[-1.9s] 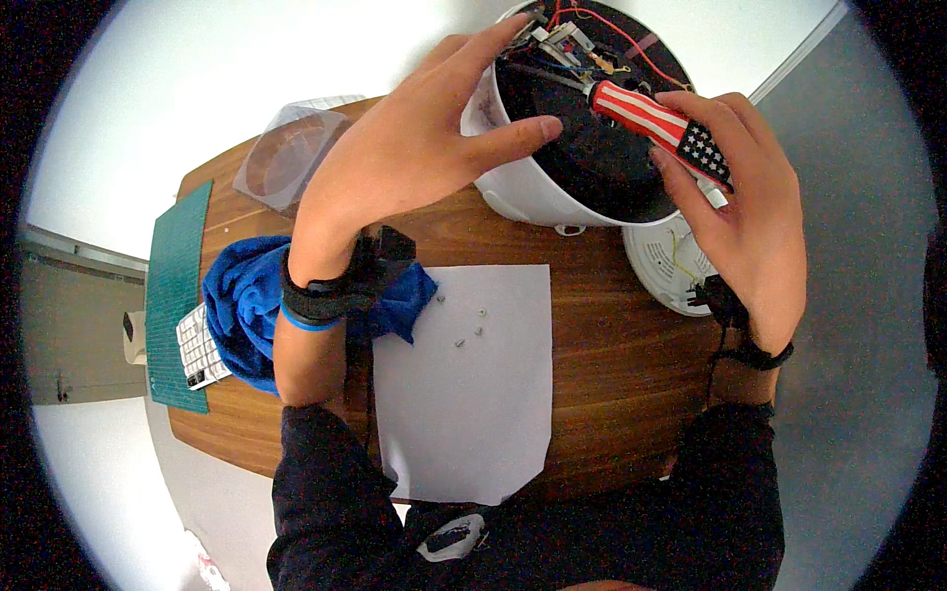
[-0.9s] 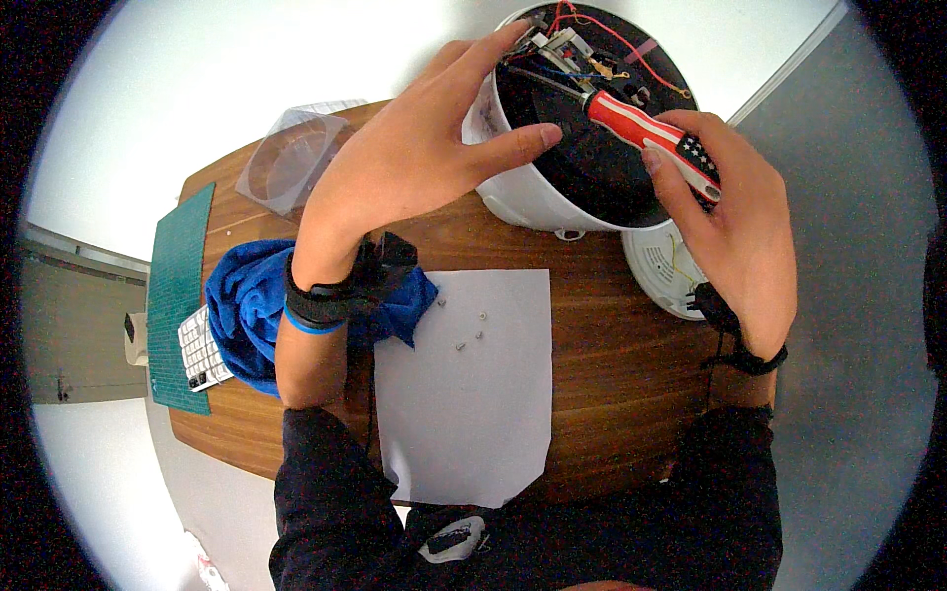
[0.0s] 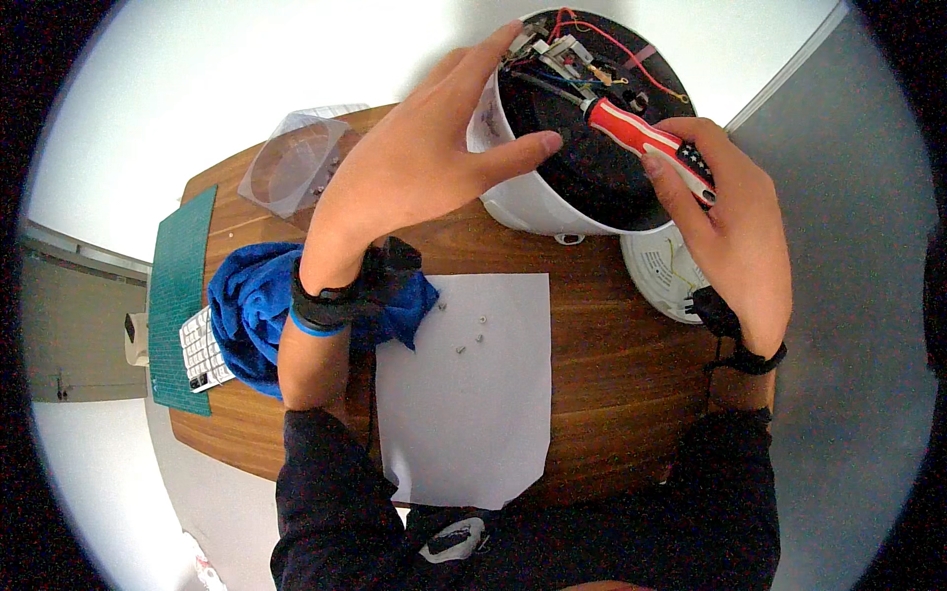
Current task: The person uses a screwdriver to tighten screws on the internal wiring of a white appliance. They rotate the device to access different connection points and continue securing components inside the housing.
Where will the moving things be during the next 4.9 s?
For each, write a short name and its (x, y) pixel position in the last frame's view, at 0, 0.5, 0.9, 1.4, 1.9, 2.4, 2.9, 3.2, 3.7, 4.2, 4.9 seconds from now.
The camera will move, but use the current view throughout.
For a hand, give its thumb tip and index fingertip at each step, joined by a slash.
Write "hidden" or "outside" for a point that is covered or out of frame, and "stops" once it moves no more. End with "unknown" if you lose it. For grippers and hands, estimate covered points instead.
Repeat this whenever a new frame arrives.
white rice cooker body: (580, 123) (578, 123) (581, 122) (580, 123) (580, 123) (581, 120) (574, 113) (571, 111) (575, 113) (566, 104) (582, 110)
stars-and-stripes screwdriver: (617, 124) (615, 124) (615, 124) (616, 124) (623, 113) (615, 124) (619, 111) (603, 104) (603, 104) (604, 90) (622, 94)
left hand: (548, 146)/(507, 25) (526, 136)/(499, 31) (532, 136)/(504, 28) (536, 136)/(503, 27) (526, 133)/(500, 27) (514, 84)/(505, 31) (488, 72)/(497, 28) (474, 73)/(505, 26) (475, 81)/(491, 37) (471, 91)/(481, 50) (477, 92)/(490, 53)
right hand: (652, 155)/(669, 138) (652, 161)/(662, 125) (645, 171)/(656, 123) (653, 149)/(658, 121) (667, 154)/(657, 96) (658, 155)/(651, 115) (663, 159)/(639, 103) (653, 152)/(633, 87) (666, 120)/(651, 79) (669, 132)/(649, 76) (685, 123)/(666, 81)

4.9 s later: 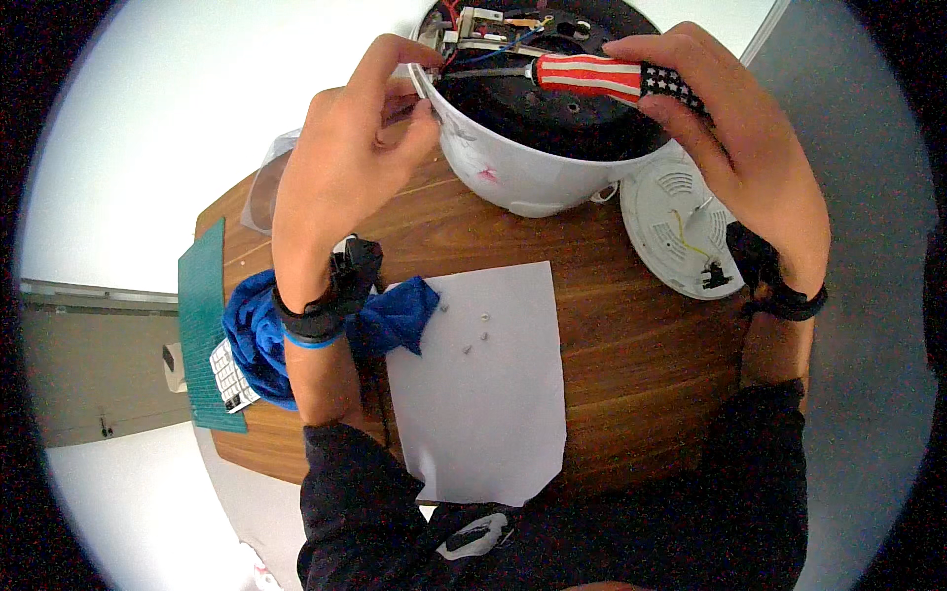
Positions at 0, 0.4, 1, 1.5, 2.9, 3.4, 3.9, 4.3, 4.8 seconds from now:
white rice cooker body: (542, 98) (546, 97) (550, 101) (560, 105) (561, 100) (552, 99) stops
stars-and-stripes screwdriver: (573, 74) (575, 71) (583, 75) (589, 85) (591, 82) (581, 89) (585, 89) (577, 91) (577, 89)
left hand: (426, 102)/(432, 59) (430, 101)/(436, 58) (441, 99)/(446, 57) (444, 102)/(451, 60) (445, 101)/(452, 57) (440, 103)/(445, 60) stops
right hand: (651, 93)/(621, 49) (648, 124)/(619, 56) (655, 133)/(630, 56) (666, 78)/(644, 67) (657, 95)/(639, 62) (661, 127)/(624, 81) (661, 129)/(621, 77) (652, 127)/(609, 74) (651, 123)/(610, 74)

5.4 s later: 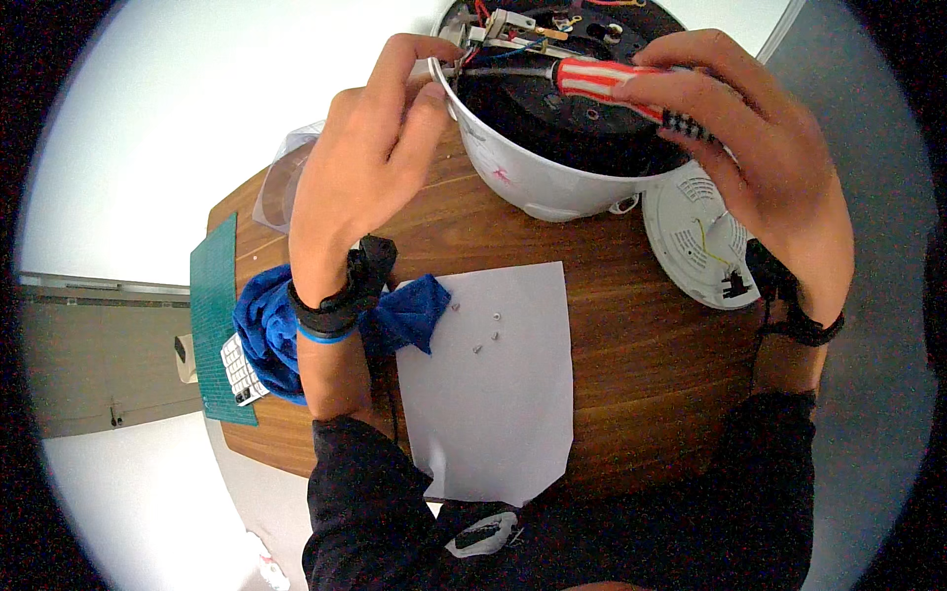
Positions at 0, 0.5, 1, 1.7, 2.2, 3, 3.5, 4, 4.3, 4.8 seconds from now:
white rice cooker body: (562, 99) (569, 99) (572, 100) (573, 100) (572, 100) (582, 100) (586, 99) (587, 100) (582, 99) (580, 95)
stars-and-stripes screwdriver: (593, 80) (605, 76) (604, 79) (605, 82) (603, 75) (619, 75) (623, 76) (612, 64) (607, 80) (591, 95)
left hand: (434, 88)/(447, 54) (448, 90)/(455, 57) (448, 90)/(458, 56) (454, 91)/(460, 57) (455, 89)/(461, 53) (475, 99)/(467, 62) (479, 103)/(468, 63) (458, 87)/(461, 55) (478, 92)/(470, 41) (466, 89)/(449, 16)
right hand: (688, 126)/(634, 86) (681, 106)/(649, 58) (678, 107)/(641, 62) (681, 117)/(635, 65) (696, 116)/(636, 63) (703, 76)/(677, 38) (690, 125)/(674, 65) (695, 85)/(676, 38) (683, 120)/(670, 64) (644, 149)/(646, 87)

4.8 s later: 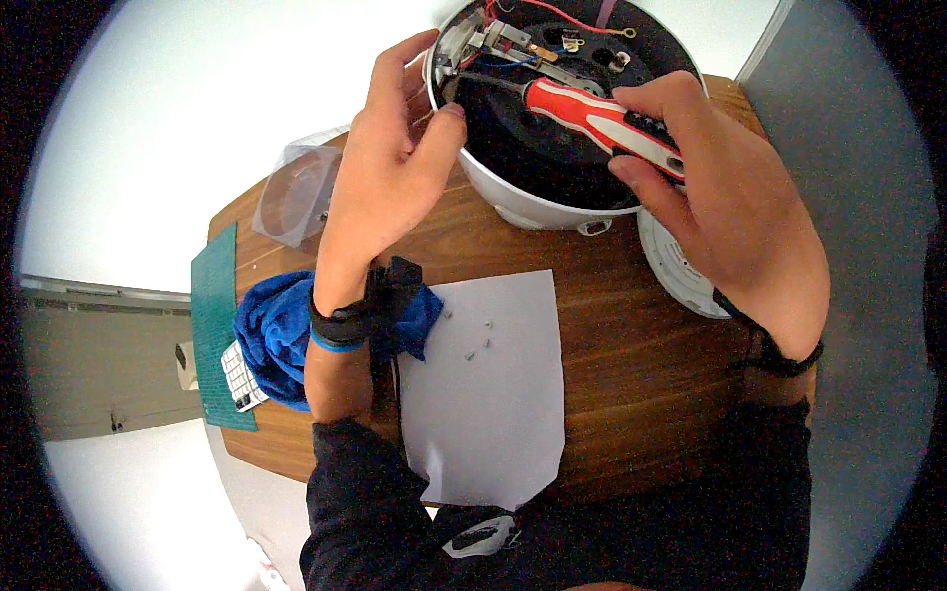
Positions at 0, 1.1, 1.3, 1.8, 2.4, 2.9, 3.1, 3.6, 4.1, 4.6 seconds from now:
stars-and-stripes screwdriver: (571, 108) (575, 96) (573, 94) (579, 84) (583, 84) (580, 84) (581, 86) (562, 102) (573, 95) (591, 92)
left hand: (454, 106)/(437, 34) (459, 105)/(439, 35) (454, 109)/(438, 43) (462, 108)/(440, 41) (469, 109)/(440, 44) (473, 111)/(440, 48) (473, 110)/(438, 45) (469, 109)/(434, 44) (466, 106)/(432, 42) (485, 113)/(451, 45)
right hand: (625, 159)/(625, 98) (653, 129)/(623, 78) (643, 131)/(616, 90) (660, 132)/(617, 104) (654, 101)/(630, 57) (661, 120)/(610, 75) (653, 124)/(609, 51) (640, 137)/(583, 86) (629, 145)/(612, 76) (660, 129)/(640, 81)

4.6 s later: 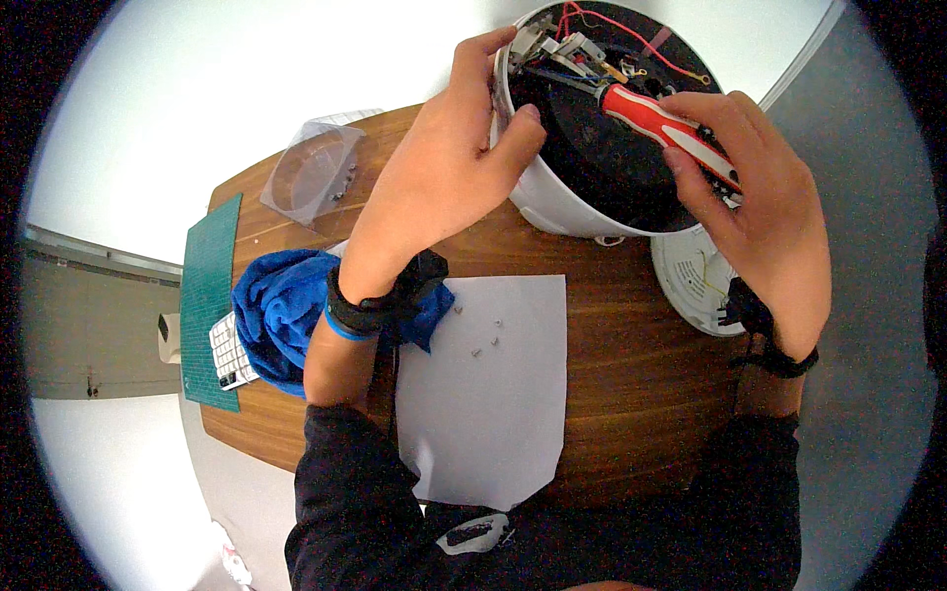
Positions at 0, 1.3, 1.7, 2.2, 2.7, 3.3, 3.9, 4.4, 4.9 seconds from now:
stars-and-stripes screwdriver: (633, 111) (639, 121) (639, 120) (637, 114) (651, 98) (649, 111) (623, 99) (614, 101) (634, 104)
left hand: (531, 114)/(506, 46) (532, 109)/(505, 42) (532, 110)/(505, 39) (534, 113)/(504, 44) (540, 119)/(512, 42) (528, 122)/(516, 45) (515, 104)/(495, 38) (519, 106)/(483, 44) (529, 113)/(495, 42)
right hand: (690, 153)/(679, 108) (694, 149)/(690, 116) (693, 159)/(686, 114) (691, 142)/(682, 104) (709, 133)/(682, 77) (715, 142)/(687, 95) (682, 146)/(686, 86) (688, 152)/(643, 102) (695, 146)/(655, 109)

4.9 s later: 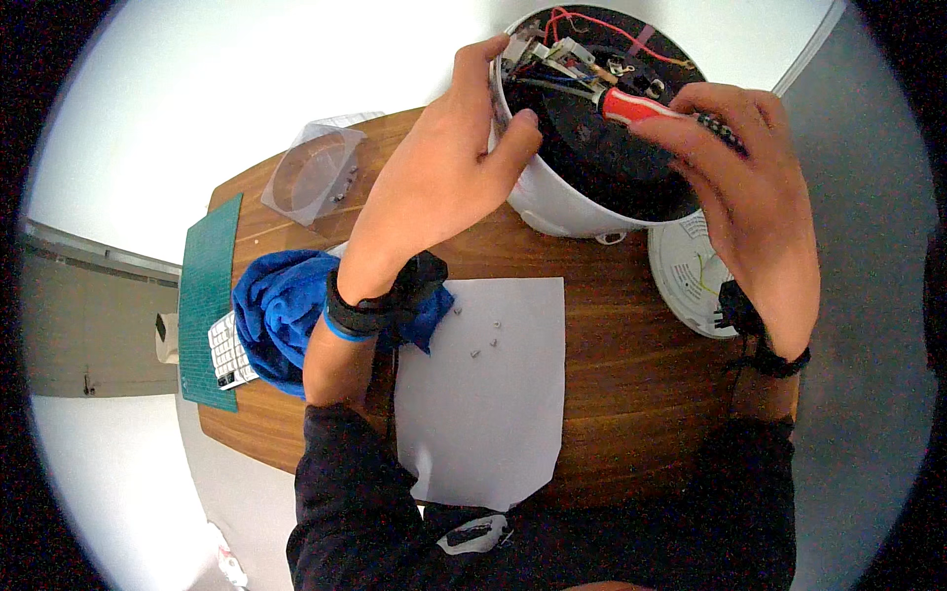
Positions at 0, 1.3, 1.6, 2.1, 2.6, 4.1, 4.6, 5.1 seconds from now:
stars-and-stripes screwdriver: (630, 109) (614, 115) (633, 102) (652, 126) (621, 118) (623, 101) (613, 108) (619, 111)
left hand: (529, 118)/(496, 49) (513, 114)/(489, 50) (522, 116)/(499, 49) (534, 130)/(516, 53) (505, 116)/(498, 52) (516, 115)/(489, 56) stops
right hand: (690, 150)/(651, 115) (689, 178)/(646, 135) (709, 150)/(663, 99) (706, 133)/(715, 125) (673, 155)/(675, 117) (678, 140)/(672, 87) (684, 141)/(661, 88) (672, 154)/(652, 104)

